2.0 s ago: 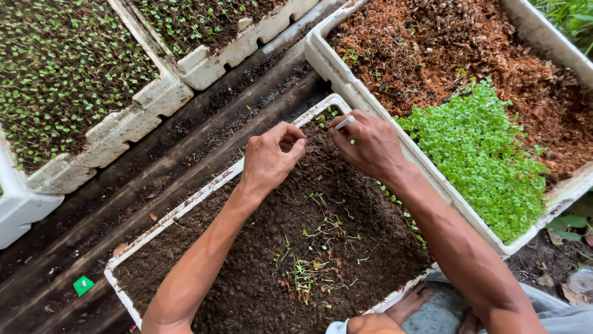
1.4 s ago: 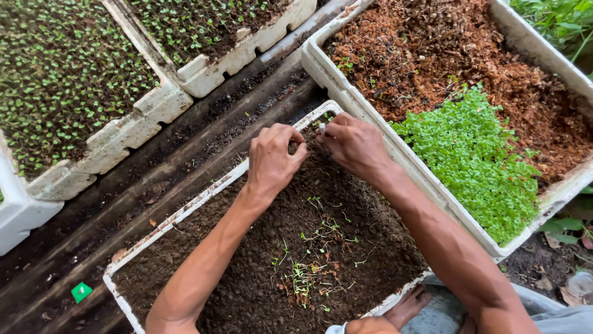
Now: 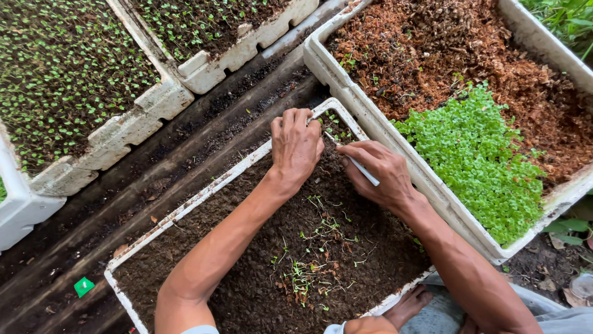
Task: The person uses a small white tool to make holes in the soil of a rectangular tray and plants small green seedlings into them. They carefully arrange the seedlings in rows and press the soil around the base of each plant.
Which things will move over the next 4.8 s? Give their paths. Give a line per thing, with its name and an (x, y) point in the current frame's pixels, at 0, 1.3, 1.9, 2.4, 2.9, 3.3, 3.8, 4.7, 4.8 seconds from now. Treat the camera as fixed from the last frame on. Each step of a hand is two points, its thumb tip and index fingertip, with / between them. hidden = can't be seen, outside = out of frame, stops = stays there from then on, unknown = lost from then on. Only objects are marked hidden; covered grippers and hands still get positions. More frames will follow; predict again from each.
small white pen-like tool: (356, 162) (359, 162) (350, 134) (336, 134) (331, 130) (375, 135) (377, 144) (368, 163) (363, 165)
left hand: (316, 139)/(313, 138) (335, 192)/(335, 186) (343, 206)/(343, 200) (320, 176)/(322, 174) (352, 211)/(351, 208) (319, 151)/(325, 138) (312, 161)/(317, 147) (321, 143)/(322, 142) (321, 144)/(322, 142)
right hand: (343, 160)/(336, 152) (347, 161)/(338, 155) (336, 140)/(336, 134) (331, 136)/(333, 138) (328, 136)/(332, 142) (361, 139)/(358, 137) (363, 145)/(358, 145) (355, 160)/(349, 149) (351, 163)/(345, 152)

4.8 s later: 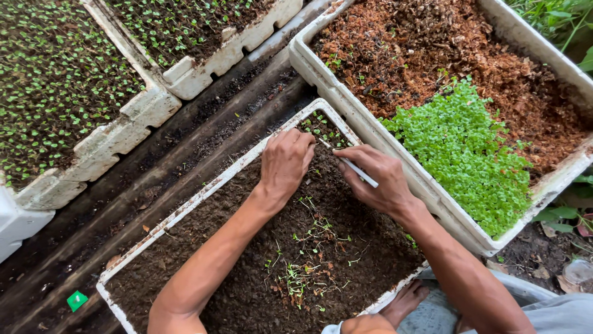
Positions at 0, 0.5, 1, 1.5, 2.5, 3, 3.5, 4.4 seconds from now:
small white pen-like tool: (351, 165) (347, 168) (339, 163) (352, 161) (331, 140) (351, 139) (360, 176) (355, 174)
left hand: (310, 145)/(311, 144) (312, 145)/(312, 143) (304, 149)/(307, 143) (313, 174)/(313, 168) (294, 164)/(296, 161) (312, 165)/(310, 162) (317, 154)/(314, 155) (319, 154)/(315, 154)
right hand: (339, 164)/(333, 153) (337, 167)/(331, 159) (329, 159)/(327, 157) (338, 160)/(332, 155) (326, 145)/(326, 147) (337, 148)/(335, 145) (349, 175)/(340, 164) (345, 172)/(337, 166)

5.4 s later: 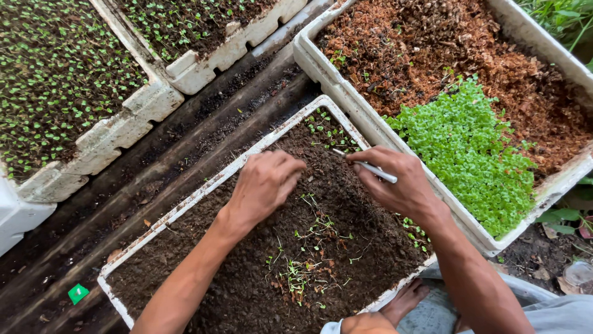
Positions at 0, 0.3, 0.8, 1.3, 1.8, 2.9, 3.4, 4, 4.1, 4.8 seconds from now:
small white pen-like tool: (368, 167) (353, 162) (346, 160) (368, 172) (383, 189) (348, 147) (348, 150) (374, 179) (368, 181) (365, 181)
left hand: (297, 174)/(301, 167) (303, 153)/(305, 146) (307, 150)/(311, 146) (308, 183)/(315, 178) (304, 182)/(308, 179) (289, 164)/(293, 161) (311, 157)/(311, 153) (325, 156)/(325, 154) (326, 155)/(325, 153) (329, 153)/(327, 152)
right hand: (354, 166)/(345, 157) (341, 161)/(333, 154) (332, 156)/(327, 151) (356, 169)/(347, 163) (369, 189)/(360, 178) (338, 149)/(338, 148) (337, 152)/(336, 148) (358, 174)/(353, 165) (355, 177)/(348, 167) (354, 178)/(348, 170)

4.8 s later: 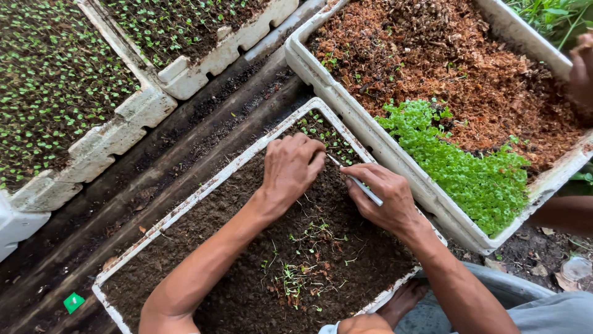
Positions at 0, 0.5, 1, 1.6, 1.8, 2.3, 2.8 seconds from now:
small white pen-like tool: (358, 182) (354, 176) (355, 175) (377, 167) (365, 156) (337, 151) (337, 146)
left hand: (322, 155)/(321, 153) (310, 162)/(313, 159) (317, 168)/(321, 158) (306, 199)/(308, 194) (304, 194)/(305, 189) (300, 167)/(302, 162) (308, 164)/(308, 162)
right hand: (346, 180)/(340, 172) (343, 170)/(336, 166) (341, 175)/(336, 172) (361, 171)/(354, 160) (350, 165)/(349, 157) (332, 158)/(336, 155) (335, 156)/(335, 154)

